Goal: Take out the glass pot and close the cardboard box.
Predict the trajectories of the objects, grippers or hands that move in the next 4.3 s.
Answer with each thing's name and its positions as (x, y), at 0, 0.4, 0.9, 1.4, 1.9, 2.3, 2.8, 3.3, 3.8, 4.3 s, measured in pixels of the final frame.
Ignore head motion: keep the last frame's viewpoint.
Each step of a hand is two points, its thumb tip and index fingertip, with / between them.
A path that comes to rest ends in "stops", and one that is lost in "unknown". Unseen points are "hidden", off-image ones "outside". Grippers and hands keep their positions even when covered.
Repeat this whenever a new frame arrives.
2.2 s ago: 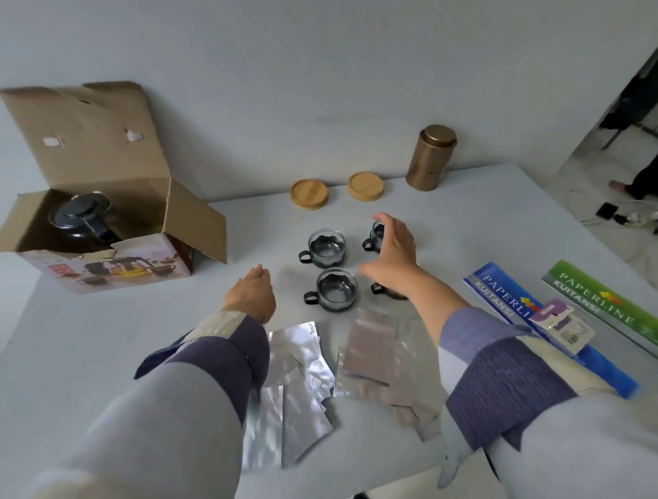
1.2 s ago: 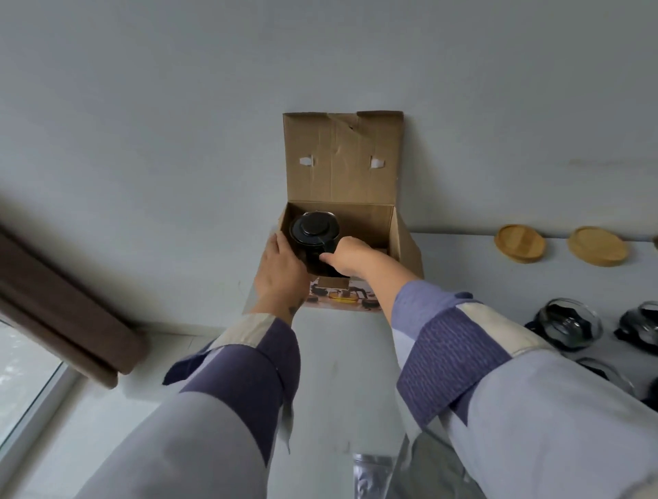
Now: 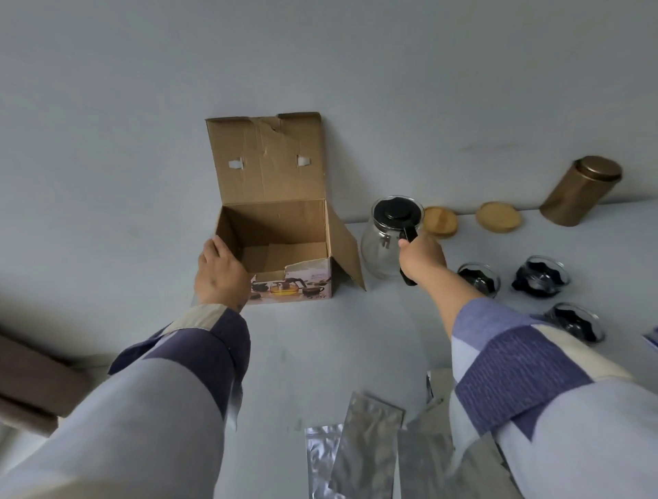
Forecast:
red cardboard box: (280, 252) (280, 252) (280, 252) (238, 237) (262, 247) (261, 255) stops
left hand: (231, 268)/(213, 235) (231, 267)/(215, 236) (233, 269)/(212, 233) (189, 286)/(170, 258) (223, 270)/(197, 240) (181, 255)/(170, 262) (234, 249)/(217, 231) (235, 250)/(219, 231) (230, 253)/(208, 247) (219, 266)/(210, 243)
right hand: (403, 239)/(414, 243) (404, 253)/(415, 259) (360, 264)/(370, 256) (319, 216)/(333, 196) (310, 225)/(317, 207) (295, 250)/(278, 234) (298, 228)/(297, 220) (303, 180)/(314, 161) (303, 232)/(299, 196) (323, 247)/(304, 235)

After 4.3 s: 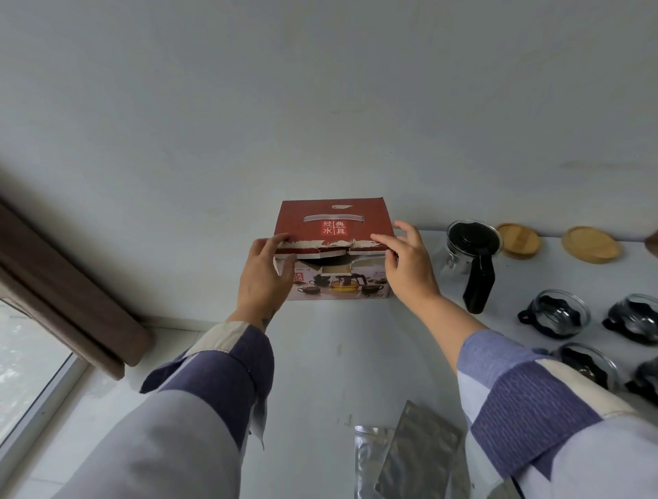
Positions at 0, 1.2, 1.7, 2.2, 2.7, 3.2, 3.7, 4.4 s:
red cardboard box: (334, 249) (338, 247) (337, 246) (337, 246) (338, 246) (337, 246) (334, 228) (334, 221)
left hand: (292, 252)/(286, 230) (290, 252)/(291, 233) (299, 264)/(291, 233) (303, 265)/(290, 232) (302, 266)/(291, 232) (301, 267)/(291, 233) (289, 243)/(290, 209) (348, 228)/(349, 195)
right hand: (393, 250)/(375, 234) (392, 255)/(377, 242) (343, 283)/(340, 250) (346, 264)/(344, 258) (344, 257)/(349, 261) (372, 246)/(385, 227) (371, 226)/(383, 208) (420, 230)/(409, 213)

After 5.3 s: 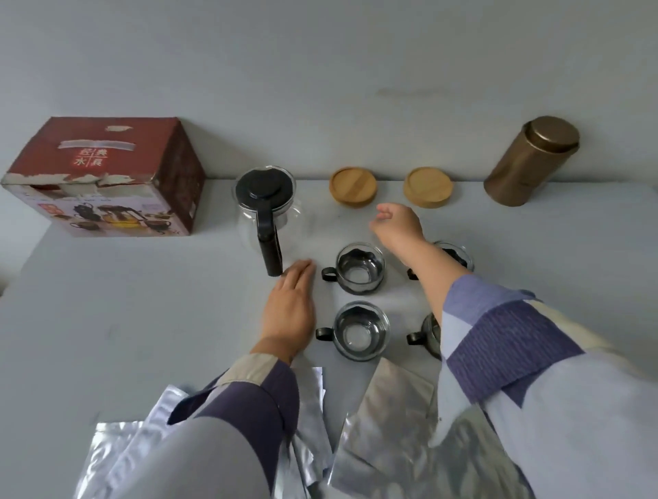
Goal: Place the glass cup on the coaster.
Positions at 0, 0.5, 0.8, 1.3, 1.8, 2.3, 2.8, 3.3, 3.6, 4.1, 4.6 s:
round wooden coaster: (354, 185) (348, 183) (358, 189) (357, 229) stops
glass cup with black handle: (361, 330) (361, 330) (361, 330) (361, 330) (361, 330) (361, 330) (367, 276) (359, 174) (354, 178) stops
right hand: (373, 223)/(377, 208) (326, 198)/(370, 182) (345, 213)/(375, 176) (360, 250)/(365, 205) (351, 243)/(366, 211) (328, 355)/(382, 302) (336, 301)/(382, 254) (336, 187)/(371, 163) (335, 193)/(369, 167) (341, 216)/(381, 184) (333, 284)/(389, 259)

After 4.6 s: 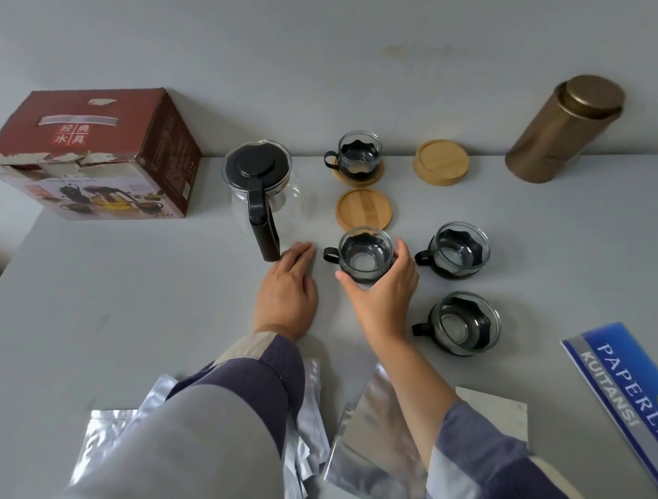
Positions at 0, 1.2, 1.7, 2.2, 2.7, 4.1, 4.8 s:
round wooden coaster: (442, 160) (442, 160) (442, 160) (442, 160) (445, 158) (474, 214) (474, 214)
glass cup with black handle: (366, 255) (364, 201) (359, 215) stops
glass cup with black handle: (464, 323) (464, 323) (464, 323) (464, 323) (464, 323) (464, 323) (477, 331)
left hand: (302, 276)/(311, 247) (304, 277)/(311, 248) (306, 277)/(312, 249) (380, 287)/(382, 257) (376, 286)/(382, 257) (376, 285)/(381, 260) (382, 285)/(384, 254)
right hand: (335, 271)/(396, 244) (336, 220)/(392, 191) (358, 235)/(407, 193) (449, 187)/(468, 174) (420, 178)/(463, 158) (516, 317)/(502, 269) (445, 351)/(487, 308)

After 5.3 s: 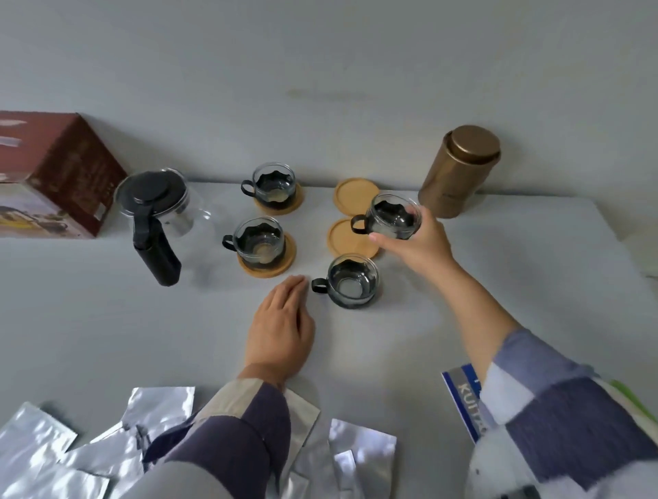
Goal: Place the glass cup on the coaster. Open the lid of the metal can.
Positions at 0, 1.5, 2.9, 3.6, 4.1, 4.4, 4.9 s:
glass cup with black handle: (393, 218) (359, 185) stops
glass cup with black handle: (353, 281) (350, 279) (352, 246) stops
bronze metal can lid: (474, 143) (474, 143) (474, 143) (472, 139) (458, 142) (475, 126) (461, 253)
left hand: (304, 308)/(306, 281) (300, 310)/(301, 281) (300, 310)/(300, 282) (447, 187)/(423, 156) (475, 187)/(435, 153) (478, 189)/(445, 157) (479, 190)/(442, 159)
right hand: (367, 233)/(399, 209) (328, 300)/(368, 269) (337, 284)/(394, 230) (481, 135)/(473, 113) (449, 142)/(448, 129) (474, 111)/(463, 102) (454, 255)/(469, 246)

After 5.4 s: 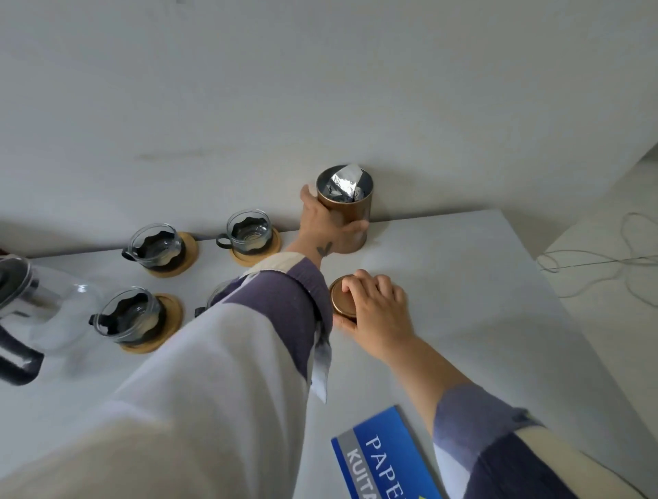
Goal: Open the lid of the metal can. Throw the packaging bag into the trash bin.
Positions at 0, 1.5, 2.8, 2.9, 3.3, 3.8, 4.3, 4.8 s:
left hand: (366, 223)/(306, 186) outside outside outside outside outside outside outside
right hand: (333, 314)/(350, 296) outside outside outside outside outside unknown

